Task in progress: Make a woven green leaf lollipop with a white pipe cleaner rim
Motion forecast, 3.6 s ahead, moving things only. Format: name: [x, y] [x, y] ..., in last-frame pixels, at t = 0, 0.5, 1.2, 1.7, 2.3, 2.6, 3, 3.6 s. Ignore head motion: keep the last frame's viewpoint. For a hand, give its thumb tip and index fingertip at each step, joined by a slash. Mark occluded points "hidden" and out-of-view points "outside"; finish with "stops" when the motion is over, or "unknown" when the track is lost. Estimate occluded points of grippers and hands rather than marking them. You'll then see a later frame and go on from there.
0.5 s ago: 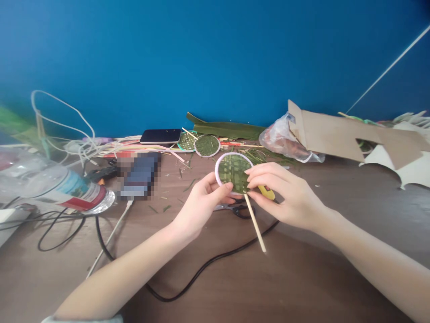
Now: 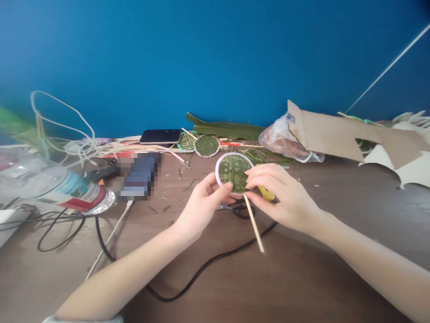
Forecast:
woven green leaf lollipop with white rim and wooden stick: [234, 175] [235, 173] [237, 176] [231, 174] [220, 164] [231, 155] [213, 156] [204, 134]
left hand: [237, 183]/[236, 178] [236, 183]/[236, 177] [239, 187]/[238, 181] [227, 181]/[229, 181] [217, 173]/[220, 171] [232, 180]/[233, 171] [235, 185]/[233, 191] [187, 143]/[191, 148]
right hand: [251, 191]/[249, 193] [251, 190]/[247, 192] [249, 192]/[247, 195] [247, 195]/[237, 192] [242, 196]/[249, 204] [241, 196]/[251, 206] [238, 198]/[243, 209] [256, 178]/[256, 188]

